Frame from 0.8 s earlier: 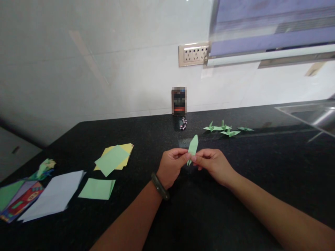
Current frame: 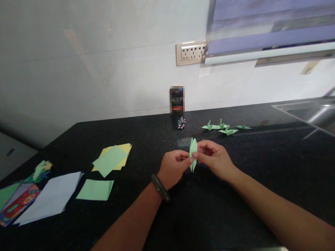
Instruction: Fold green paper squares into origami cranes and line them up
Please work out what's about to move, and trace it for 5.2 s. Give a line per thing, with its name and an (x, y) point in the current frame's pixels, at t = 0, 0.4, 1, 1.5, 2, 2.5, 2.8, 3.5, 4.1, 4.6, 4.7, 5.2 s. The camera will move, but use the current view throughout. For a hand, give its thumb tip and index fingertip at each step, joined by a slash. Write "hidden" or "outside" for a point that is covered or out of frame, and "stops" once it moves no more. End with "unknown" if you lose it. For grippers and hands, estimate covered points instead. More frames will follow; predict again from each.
partly folded green origami crane: (194, 153) (194, 152) (190, 152) (190, 153) (189, 152) (189, 152) (188, 152) (193, 149) (187, 151) (191, 154) (191, 155) (196, 162)
left hand: (197, 160)/(195, 159) (193, 156)/(194, 157) (194, 153)/(194, 156) (189, 151)/(193, 158) (191, 153)/(190, 155) (191, 153)/(191, 157) (191, 152)/(189, 157) (191, 152)/(189, 155) (189, 152)/(192, 151) (193, 155)/(191, 154) stops
right hand: (193, 155)/(195, 152) (195, 156)/(195, 153) (195, 158)/(187, 159) (198, 161)/(188, 161) (191, 155)/(191, 159) (192, 155)/(193, 163) (192, 154)/(193, 162) (195, 152)/(198, 158) (191, 153)/(192, 152) (192, 155)/(191, 153) (192, 156)/(191, 153) (195, 156)/(195, 156)

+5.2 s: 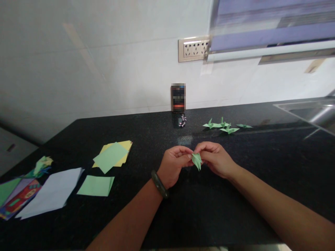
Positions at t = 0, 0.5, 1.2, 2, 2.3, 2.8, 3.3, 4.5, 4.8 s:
partly folded green origami crane: (197, 160) (194, 157) (193, 157) (193, 156) (193, 152) (188, 157) (188, 150) stops
left hand: (194, 154)/(193, 152) (195, 153)/(194, 154) (194, 153)/(194, 154) (196, 157)/(195, 158) (195, 156)/(194, 165) (187, 145)/(186, 153) (191, 151)/(191, 156) (189, 150)/(188, 150) (191, 150)/(187, 147)
right hand: (196, 154)/(196, 154) (195, 153)/(192, 150) (193, 152)/(195, 156) (192, 150)/(195, 154) (194, 147)/(194, 152) (189, 164)/(196, 167) (190, 157)/(193, 162) (195, 153)/(195, 154) (198, 151)/(192, 150)

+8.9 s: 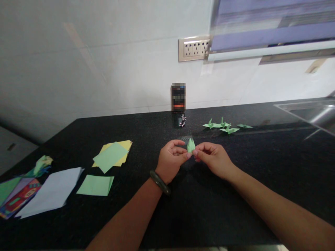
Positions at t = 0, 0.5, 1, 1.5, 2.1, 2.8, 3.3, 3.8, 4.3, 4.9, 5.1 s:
partly folded green origami crane: (191, 146) (191, 148) (191, 150) (192, 152) (198, 152) (196, 152) (193, 149) stops
left hand: (193, 154)/(187, 145) (191, 151)/(191, 155) (190, 152)/(191, 157) (196, 159)/(193, 166) (201, 163)/(199, 170) (199, 162)/(193, 169) (194, 152)/(195, 156) (193, 152)/(195, 158) (190, 150)/(194, 155) (192, 150)/(194, 155) (193, 151)/(196, 155)
right hand: (193, 152)/(195, 156) (192, 154)/(194, 156) (191, 154)/(194, 155) (192, 156)/(194, 155) (193, 155)/(198, 162) (191, 158)/(199, 162) (195, 151)/(195, 154) (195, 152)/(194, 152) (193, 155)/(193, 150) (194, 153)/(193, 147) (195, 153)/(196, 143)

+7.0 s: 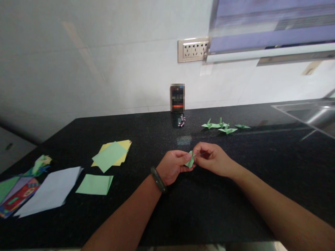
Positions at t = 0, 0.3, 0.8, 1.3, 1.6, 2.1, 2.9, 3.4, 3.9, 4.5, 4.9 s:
partly folded green origami crane: (190, 160) (190, 156) (190, 152) (193, 151) (191, 150) (188, 148) stops
left hand: (195, 155)/(194, 159) (193, 153)/(195, 155) (191, 152)/(185, 151) (193, 153)/(191, 152) (194, 155)/(192, 153) (192, 153)/(188, 152) (193, 154)/(192, 152) (192, 153)/(191, 150) (193, 153)/(192, 149) (190, 151)/(189, 150) (193, 151)/(189, 151)
right hand: (193, 159)/(195, 159) (192, 157)/(194, 156) (194, 154)/(193, 154) (192, 154)/(195, 151) (194, 150)/(197, 146) (193, 151)/(193, 149) (193, 152)/(193, 153) (195, 155)/(189, 156) (195, 155)/(187, 156) (195, 157)/(187, 158) (190, 153)/(192, 155)

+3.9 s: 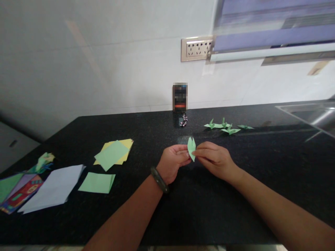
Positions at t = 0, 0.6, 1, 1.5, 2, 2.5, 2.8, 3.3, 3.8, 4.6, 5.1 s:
left hand: (196, 154)/(194, 149) (193, 151)/(192, 150) (196, 151)/(192, 151) (190, 150)/(190, 156) (194, 151)/(193, 147) (193, 152)/(196, 153) (194, 157)/(197, 157) (196, 156)/(195, 159) (196, 154)/(198, 158) (193, 150)/(194, 157) (193, 151)/(197, 158)
right hand: (198, 155)/(190, 156) (198, 157)/(189, 159) (193, 153)/(194, 155) (193, 155)/(195, 157) (199, 149)/(200, 153) (195, 150)/(195, 146) (194, 151)/(196, 151) (195, 152)/(195, 154) (198, 154)/(193, 157) (194, 152)/(195, 153) (193, 154)/(196, 155)

